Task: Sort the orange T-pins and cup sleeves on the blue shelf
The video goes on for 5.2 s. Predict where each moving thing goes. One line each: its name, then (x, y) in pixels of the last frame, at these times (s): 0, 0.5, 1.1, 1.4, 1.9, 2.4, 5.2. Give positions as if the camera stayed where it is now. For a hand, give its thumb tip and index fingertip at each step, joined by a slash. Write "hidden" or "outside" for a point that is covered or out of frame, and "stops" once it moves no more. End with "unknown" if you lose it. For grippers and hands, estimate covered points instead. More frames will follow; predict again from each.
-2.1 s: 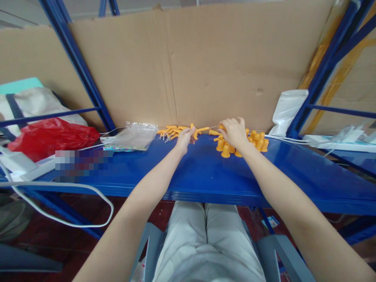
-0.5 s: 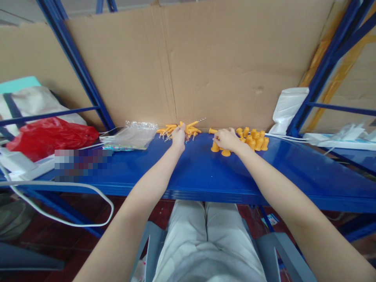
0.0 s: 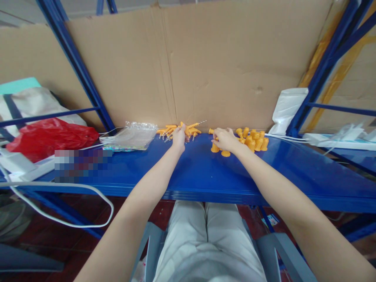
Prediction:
orange T-handle corkscrew pin: (188, 127) (193, 130) (205, 130) (216, 124) (213, 127) (194, 124) hidden
left hand: (185, 122)/(186, 128) (194, 123)/(193, 130) (199, 131)/(197, 131) (211, 141)/(208, 142) (213, 140)/(209, 140) (194, 134)/(195, 135) (217, 143)/(220, 141)
right hand: (212, 139)/(212, 139) (203, 142)/(197, 139) (202, 142)/(197, 138) (211, 134)/(207, 129) (211, 139)/(205, 130) (216, 136)/(213, 130) (232, 135)/(228, 138)

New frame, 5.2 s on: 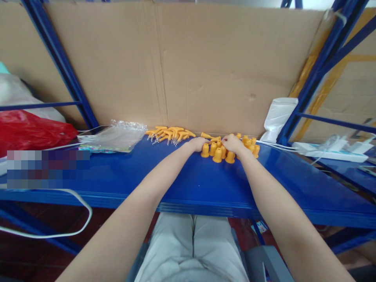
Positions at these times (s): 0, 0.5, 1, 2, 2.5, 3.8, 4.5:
orange T-handle corkscrew pin: hidden hidden (199, 137) (186, 134) (187, 138) (190, 125) (190, 125)
orange cup sleeve: hidden hidden (206, 136) (195, 129) (198, 134) (207, 128) (208, 128)
left hand: (208, 148)/(211, 147) (204, 145)/(206, 147) (202, 143)/(202, 141) (185, 139)/(185, 139) (185, 142)/(185, 139) (188, 130)/(191, 123) (187, 130)/(192, 122)
right hand: (224, 141)/(220, 143) (226, 143)/(219, 140) (229, 143)/(223, 141) (228, 140)/(222, 140) (219, 136)/(214, 140) (208, 125)/(209, 132) (212, 127)/(213, 132)

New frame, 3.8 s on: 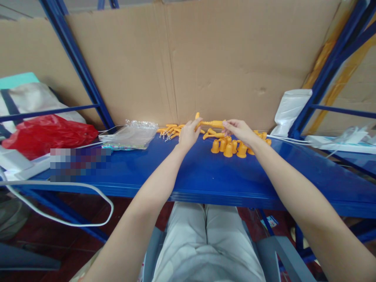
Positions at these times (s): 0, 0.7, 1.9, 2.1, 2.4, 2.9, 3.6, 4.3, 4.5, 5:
orange T-handle corkscrew pin: (200, 121) (201, 121) (202, 127) (201, 127) (202, 129) (204, 124) (205, 129) (197, 124) (197, 125) (200, 130)
orange cup sleeve: (217, 124) (218, 124) (219, 128) (219, 127) (218, 129) (223, 131) (223, 132) (216, 127) (216, 127) (218, 129)
left hand: (199, 127)/(201, 120) (198, 127)/(202, 118) (198, 131)/(201, 129) (198, 130)/(201, 129) (200, 132)/(201, 132) (201, 127)/(203, 123) (203, 134)/(206, 132) (194, 128)/(197, 123) (194, 129)/(197, 125) (197, 132)/(198, 130)
right hand: (219, 121)/(220, 127) (222, 122)/(224, 127) (213, 129)/(221, 130) (215, 129)/(222, 130) (215, 130)/(220, 131) (213, 127)/(220, 138) (213, 137)/(218, 139) (215, 125)/(221, 126) (216, 130)/(221, 125) (224, 132)/(219, 126)

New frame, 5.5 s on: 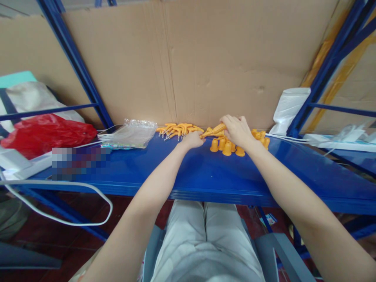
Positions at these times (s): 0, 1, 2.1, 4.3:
orange T-handle corkscrew pin: (203, 136) (200, 131) (202, 137) (195, 129)
orange cup sleeve: (219, 128) (217, 130) (226, 125) hidden
left hand: (204, 139)/(203, 137) (200, 133)/(200, 133) (202, 143)/(201, 144) (192, 135)/(197, 130)
right hand: (226, 128)/(219, 123) (219, 134)/(215, 129) (232, 126)/(224, 122) unknown

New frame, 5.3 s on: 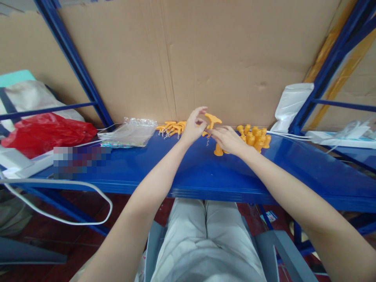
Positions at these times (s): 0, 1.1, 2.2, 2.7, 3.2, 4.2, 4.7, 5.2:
orange T-handle corkscrew pin: (212, 121) (222, 110) (188, 123) (197, 123) (197, 123) hidden hidden hidden
orange T-handle corkscrew pin: hidden hidden (206, 132) (206, 132) (206, 132) (210, 129) (221, 120) (206, 117)
orange cup sleeve: hidden hidden (219, 132) (219, 132) (219, 132) (219, 129) (230, 119) (227, 118)
left hand: (203, 123)/(209, 110) (216, 128)/(213, 130) (185, 135)/(186, 132) (188, 132)/(188, 138) (189, 133)/(189, 133) (210, 133)/(210, 133) (217, 121)/(220, 122) (210, 121)/(211, 117)
right hand: (214, 135)/(204, 132) (221, 131)/(215, 115) (222, 134)/(216, 128) (225, 133)/(220, 129) (229, 130)/(225, 127) (230, 130)/(226, 127) (233, 116)/(238, 113) (227, 115)/(228, 120)

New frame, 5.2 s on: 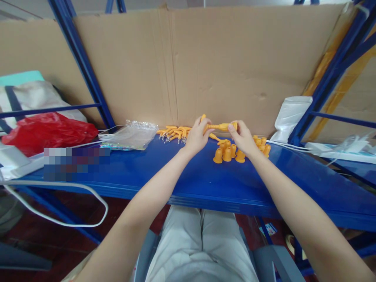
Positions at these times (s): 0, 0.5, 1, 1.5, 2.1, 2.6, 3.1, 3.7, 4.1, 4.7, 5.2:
orange T-handle corkscrew pin: (206, 125) (202, 129) (201, 130) (202, 131) (203, 134) stops
orange cup sleeve: (227, 126) (221, 131) (221, 131) (222, 133) (229, 133) (230, 136) (233, 134) (257, 128) (256, 129) (240, 137) (239, 141)
left hand: (211, 128)/(211, 124) (204, 133)/(205, 130) (205, 134)/(206, 132) (206, 135)/(206, 134) (207, 137)/(206, 136) stops
right hand: (227, 123)/(228, 127) (221, 135)/(221, 132) (223, 134)/(224, 125) (223, 136)/(220, 128) (231, 137)/(225, 130) (225, 138)/(225, 135) (229, 136)/(230, 133) (251, 129)/(257, 126) (248, 130)/(253, 130) (238, 139)/(239, 136) (238, 139)/(235, 138)

